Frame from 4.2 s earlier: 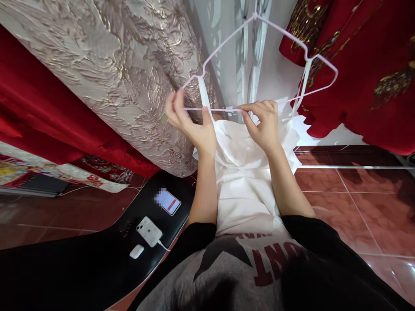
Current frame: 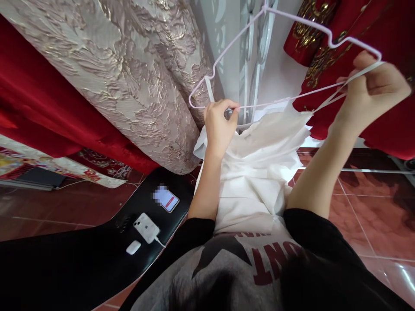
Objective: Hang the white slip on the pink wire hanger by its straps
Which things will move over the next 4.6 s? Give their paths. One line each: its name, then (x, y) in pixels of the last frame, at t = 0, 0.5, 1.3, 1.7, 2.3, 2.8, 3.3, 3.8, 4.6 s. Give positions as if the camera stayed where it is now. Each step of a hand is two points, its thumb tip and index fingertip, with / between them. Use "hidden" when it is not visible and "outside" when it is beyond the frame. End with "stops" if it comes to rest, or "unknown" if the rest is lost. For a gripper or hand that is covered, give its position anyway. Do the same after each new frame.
pink wire hanger: (278, 62) (279, 60) (264, 68) (264, 67) (258, 67) (258, 64) (264, 63) (263, 64) (274, 66)
white slip with straps: (255, 171) (257, 169) (250, 176) (245, 175) (249, 176) (253, 174) (255, 171) (254, 173) (244, 176)
left hand: (237, 110)/(242, 110) (237, 110)/(243, 111) (236, 111)/(240, 109) (186, 52)/(194, 49) (216, 94)/(217, 88) (217, 97)/(216, 94) (218, 101)/(216, 97) (221, 101)/(219, 97) (185, 112)/(177, 104)
right hand: (351, 76)/(350, 60) (393, 32)/(379, 49) (247, 107)/(248, 112) (248, 107)/(245, 110) (255, 106)/(249, 101) (296, 98)/(309, 89) (349, 55)/(350, 38) (288, 98)/(289, 88) (266, 97)/(266, 104)

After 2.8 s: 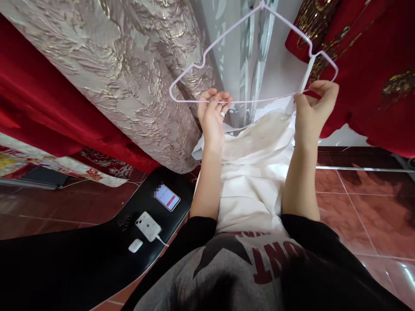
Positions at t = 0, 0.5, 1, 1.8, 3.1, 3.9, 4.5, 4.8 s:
pink wire hanger: (258, 62) (264, 60) (263, 61) (274, 63) (268, 65) (250, 66) (259, 63) (261, 62)
white slip with straps: (253, 173) (256, 171) (254, 172) (244, 175) (245, 174) (256, 171) (256, 171) (251, 172)
left hand: (217, 96)/(216, 93) (218, 100)/(215, 96) (221, 99)/(218, 96) (184, 111)/(176, 103) unknown
right hand: (297, 96)/(309, 87) (350, 51)/(352, 34) (288, 96)/(289, 86) (266, 95)/(266, 103) (259, 100)/(257, 104) (368, 66)/(392, 45) (316, 63)/(313, 35) (289, 84)/(283, 73)

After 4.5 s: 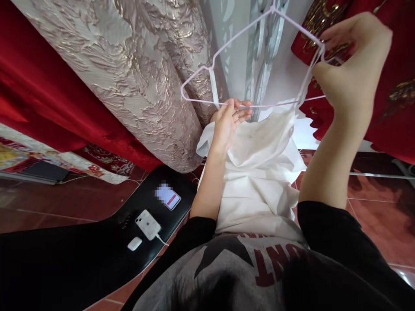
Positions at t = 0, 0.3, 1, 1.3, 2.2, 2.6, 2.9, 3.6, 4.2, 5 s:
pink wire hanger: (270, 66) (271, 65) (267, 67) (267, 68) (260, 64) (256, 65) (257, 65) (278, 65) (277, 65) (272, 67)
white slip with straps: (261, 173) (256, 173) (249, 174) (247, 173) (253, 175) (254, 174) (255, 173) (248, 175) (248, 170) (248, 174)
left hand: (232, 100)/(238, 108) (239, 102)/(244, 104) (225, 85)/(220, 90) (188, 60)/(200, 53) (218, 88)/(224, 96) (216, 89)/(220, 97) (217, 92)/(221, 98) (197, 102)/(195, 98) (185, 49)/(181, 44) (198, 91)/(199, 82)
right hand: (326, 67)/(325, 40) (299, 87)/(294, 76) (257, 107)/(257, 110) (258, 106)/(257, 110) (299, 95)/(302, 85) (311, 73)/(304, 76) (377, 82)/(383, 64) (278, 98)/(287, 92) (280, 98)/(292, 93) (276, 100)/(288, 94)

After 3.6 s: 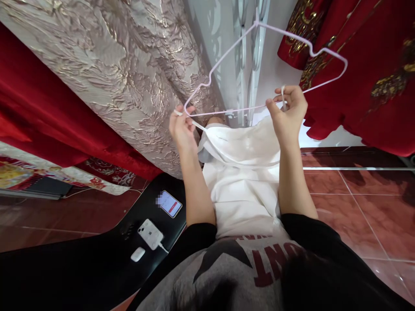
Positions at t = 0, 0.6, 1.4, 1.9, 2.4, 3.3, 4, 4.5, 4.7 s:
pink wire hanger: (262, 73) (260, 72) (256, 74) (259, 74) (258, 73) (253, 75) stops
white slip with straps: (244, 178) (243, 173) (242, 177) (244, 177) (251, 176) (253, 177) (244, 177) stops
left hand: (189, 112)/(187, 108) (173, 67)/(169, 62) (188, 103)/(189, 94) (184, 89)/(186, 91) (215, 104)/(221, 107) (212, 108)/(218, 111) (204, 112)/(202, 115) (214, 95)/(215, 104) (171, 76)/(192, 74)
right hand: (265, 102)/(274, 96) (267, 102)/(278, 96) (263, 104)/(274, 98) (266, 104)/(273, 98) (303, 93)/(293, 89) (323, 62)/(316, 73) (240, 114)/(236, 111) (241, 117)/(236, 114) (242, 116)/(235, 115)

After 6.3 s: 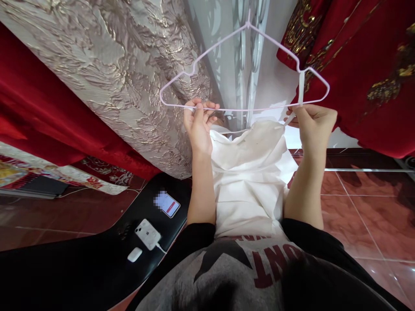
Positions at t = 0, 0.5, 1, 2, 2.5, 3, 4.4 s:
pink wire hanger: (246, 73) (243, 74) (250, 74) (261, 75) (260, 74) (258, 75) (248, 75)
white slip with straps: (249, 178) (249, 177) (249, 176) (239, 179) (239, 177) (245, 179) (250, 176)
left hand: (199, 99)/(201, 103) (198, 99)/(199, 102) (207, 103)/(206, 105) (184, 100)/(188, 100) (207, 92)/(207, 85) (227, 116)/(234, 119) (220, 105)/(225, 114)
right hand: (296, 107)/(288, 109) (319, 66)/(309, 60) (295, 96)/(295, 93) (263, 103)/(269, 94) (258, 104)/(265, 96) (256, 104)/(261, 99) (296, 73)/(292, 67)

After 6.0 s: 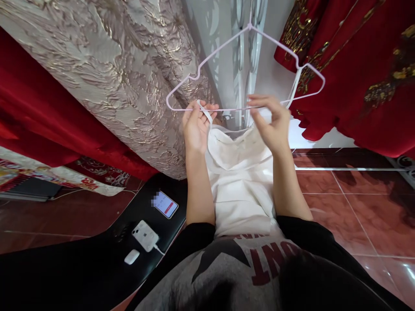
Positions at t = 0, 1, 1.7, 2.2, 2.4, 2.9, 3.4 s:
pink wire hanger: (248, 74) (247, 75) (256, 76) (257, 76) (255, 76) (250, 74) (250, 73)
left hand: (196, 102)/(202, 105) (200, 104)/(205, 108) (166, 108)/(169, 101) (198, 84)/(198, 91) (179, 96)/(186, 101) (192, 103)/(200, 110) (190, 103)/(199, 110)
right hand: (256, 110)/(252, 105) (268, 94)/(272, 76) (254, 107)/(254, 111) (252, 109)/(251, 114) (251, 111)/(248, 113) (331, 94)/(328, 77) (296, 73)/(295, 64)

